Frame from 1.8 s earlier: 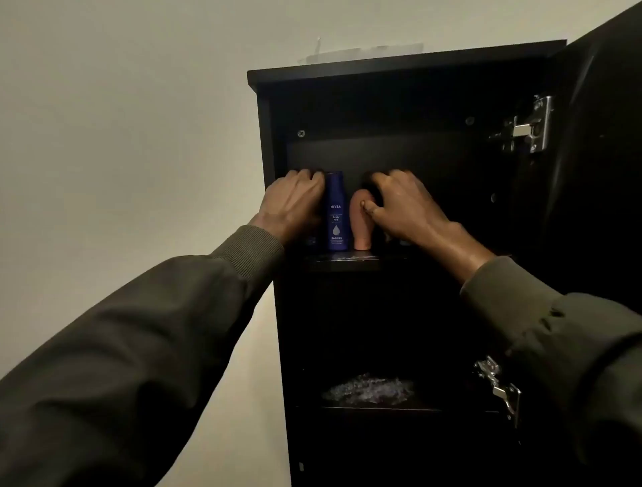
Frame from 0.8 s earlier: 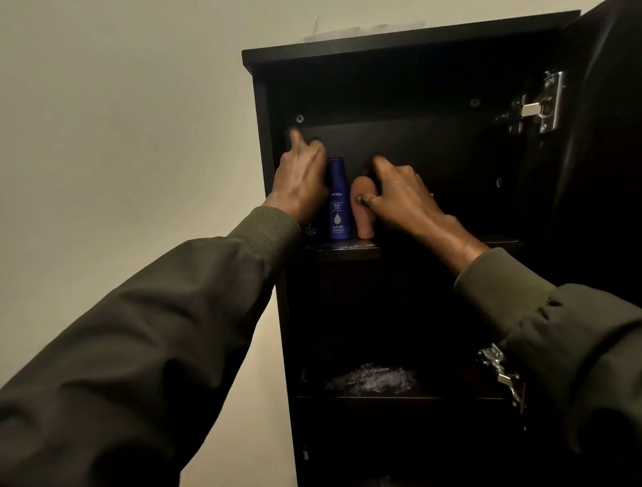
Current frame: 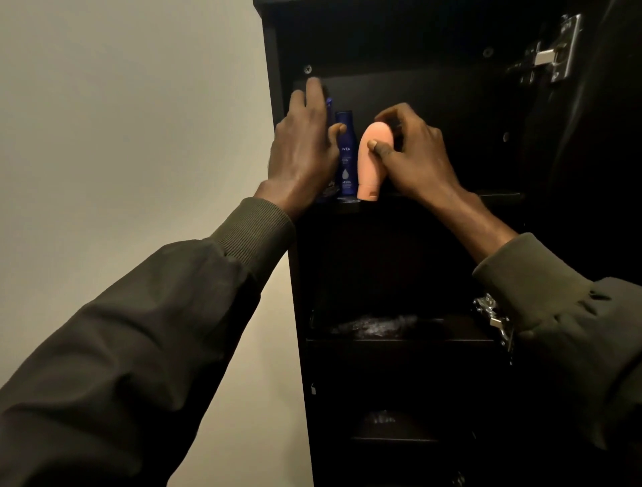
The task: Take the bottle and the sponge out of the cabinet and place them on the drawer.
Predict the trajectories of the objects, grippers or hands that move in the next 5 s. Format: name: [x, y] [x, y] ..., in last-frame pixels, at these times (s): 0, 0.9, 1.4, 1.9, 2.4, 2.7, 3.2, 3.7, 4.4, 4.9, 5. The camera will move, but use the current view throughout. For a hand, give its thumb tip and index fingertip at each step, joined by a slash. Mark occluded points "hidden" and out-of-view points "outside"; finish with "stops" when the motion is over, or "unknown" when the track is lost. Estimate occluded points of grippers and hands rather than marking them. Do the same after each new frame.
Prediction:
blue Nivea lotion bottle: [329, 156] [340, 430] [340, 480] outside outside outside outside outside stops
peach makeup sponge: [374, 160] [367, 416] outside outside outside outside outside outside stops
left hand: [339, 122]/[322, 85] [356, 420]/[345, 395] [345, 482]/[345, 463] outside/[344, 486] outside outside outside [357, 482]/[352, 458] [367, 306]/[368, 295] [354, 166]/[348, 159] [352, 154]/[342, 145]
right hand: [373, 140]/[380, 115] [370, 406]/[364, 385] outside/[368, 468] outside outside outside outside outside/[353, 470] [373, 317]/[369, 306] [403, 183]/[401, 177] [405, 166]/[404, 162]

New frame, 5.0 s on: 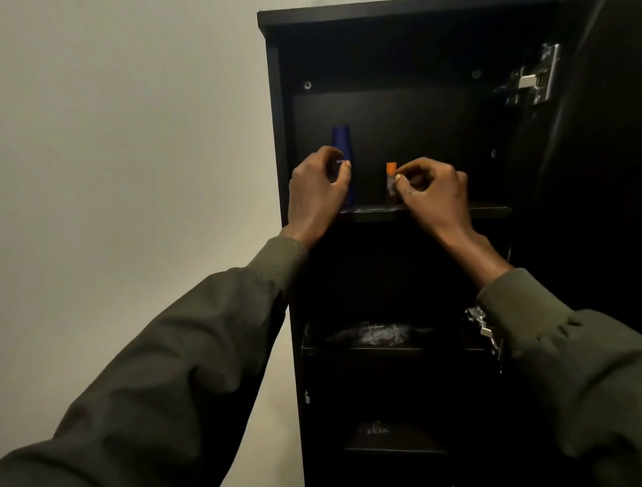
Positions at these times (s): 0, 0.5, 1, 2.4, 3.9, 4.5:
blue Nivea lotion bottle: [342, 164] [342, 166] [342, 165] [357, 163] [353, 382] outside
small tube with orange cap: [391, 182] [391, 180] [389, 178] [384, 186] [371, 393] outside
left hand: [349, 163]/[340, 154] [351, 173]/[325, 151] [349, 172]/[327, 157] [366, 177]/[344, 159] [359, 406]/[348, 374] outside/[342, 477]
right hand: [400, 175]/[399, 172] [386, 172]/[397, 161] [389, 173]/[393, 156] [384, 172]/[386, 156] [373, 392]/[363, 371] outside

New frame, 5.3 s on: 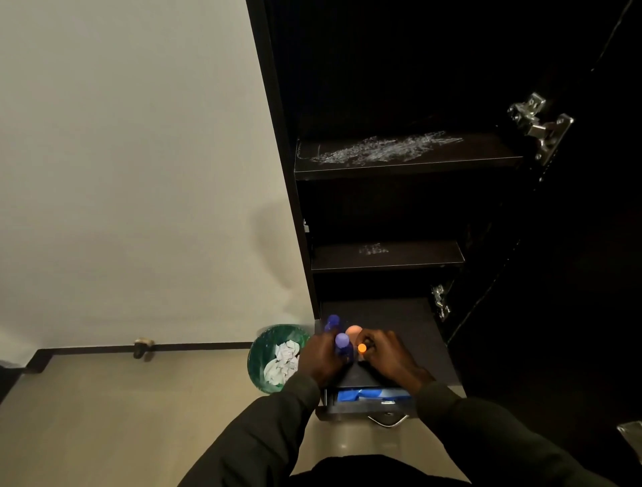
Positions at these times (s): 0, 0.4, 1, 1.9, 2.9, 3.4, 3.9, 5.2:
blue Nivea lotion bottle: [343, 347] [342, 347] [342, 346] [343, 347] [342, 351] [341, 362] stops
small tube with orange cap: [362, 351] [362, 356] [357, 353] [357, 354] [354, 357] [354, 364] [354, 364] hidden
left hand: [352, 352]/[345, 346] [350, 351]/[341, 355] [345, 350]/[343, 355] [349, 353]/[346, 350] [340, 353]/[337, 340] [340, 338]/[327, 340] [352, 265]/[350, 275] outside
right hand: [361, 348]/[358, 351] [364, 352]/[363, 357] [357, 349]/[357, 350] [358, 346]/[358, 352] [359, 352]/[357, 348] [355, 333]/[352, 338] [355, 277]/[347, 264] outside

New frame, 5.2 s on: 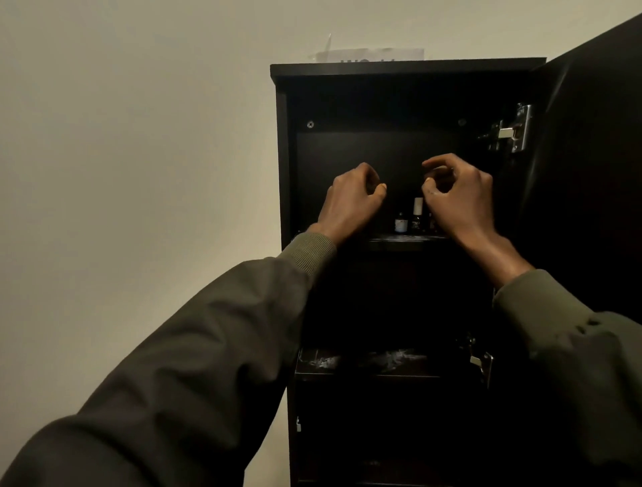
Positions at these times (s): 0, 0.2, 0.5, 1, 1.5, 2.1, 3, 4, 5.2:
light blue nail polish bottle with black cap: [401, 220] [401, 220] [401, 220] [401, 220] [401, 221] [395, 216] [358, 266] outside outside
pair of dark nail polish bottles, white and black caps: [423, 217] [423, 217] [423, 217] [421, 214] [418, 216] [411, 214] [378, 266] outside outside
left hand: [384, 184]/[378, 177] [386, 194]/[374, 180] [389, 203]/[377, 180] [397, 209]/[391, 187] [407, 209]/[399, 195] [399, 201]/[392, 192] [362, 250]/[361, 235] outside/[334, 480] outside
right hand: [429, 179]/[428, 160] [432, 183]/[435, 160] [429, 200]/[436, 177] [422, 205]/[423, 191] [420, 204]/[419, 190] [410, 203]/[409, 193] [373, 256]/[370, 241] outside/[342, 481] outside

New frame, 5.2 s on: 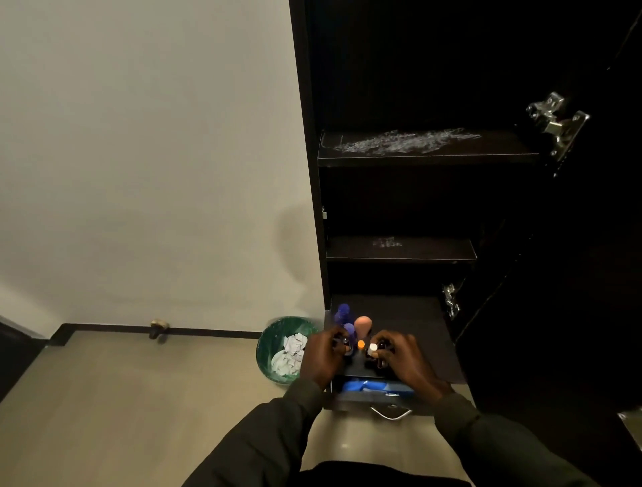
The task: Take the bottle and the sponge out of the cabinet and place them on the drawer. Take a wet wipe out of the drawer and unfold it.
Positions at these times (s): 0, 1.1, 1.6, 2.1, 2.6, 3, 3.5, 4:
pair of dark nail polish bottles, white and black caps: [377, 354] [361, 362] stops
left hand: [347, 341]/[352, 341] [347, 359]/[352, 356] [345, 358]/[351, 356] [344, 356]/[349, 356] [346, 356]/[350, 354] [343, 360]/[346, 361] [338, 375]/[334, 379] [346, 389]/[342, 392]
right hand: [377, 355]/[372, 350] [362, 363]/[358, 363] [359, 360]/[356, 363] [358, 361]/[354, 360] [361, 362]/[354, 358] [365, 362]/[358, 356] [388, 372]/[385, 361] [409, 390]/[404, 395]

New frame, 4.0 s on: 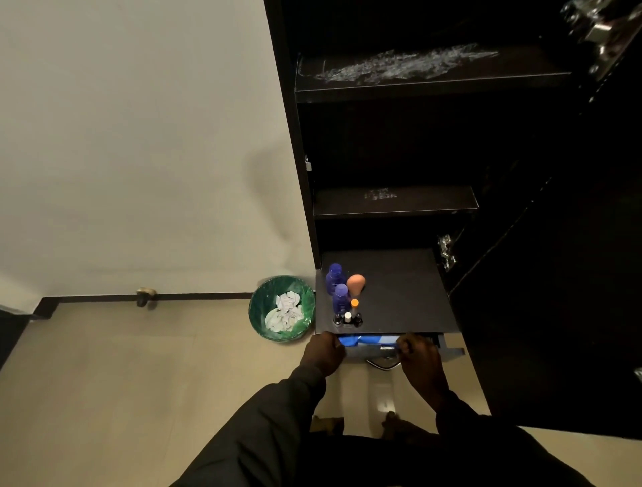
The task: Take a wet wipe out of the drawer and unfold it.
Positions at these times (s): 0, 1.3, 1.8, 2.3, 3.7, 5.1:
black drawer with metal handle: [385, 350] [392, 373] [398, 385] stops
left hand: [342, 348]/[338, 350] [362, 372]/[357, 368] unknown
right hand: [405, 345]/[400, 350] [394, 378]/[395, 365] unknown

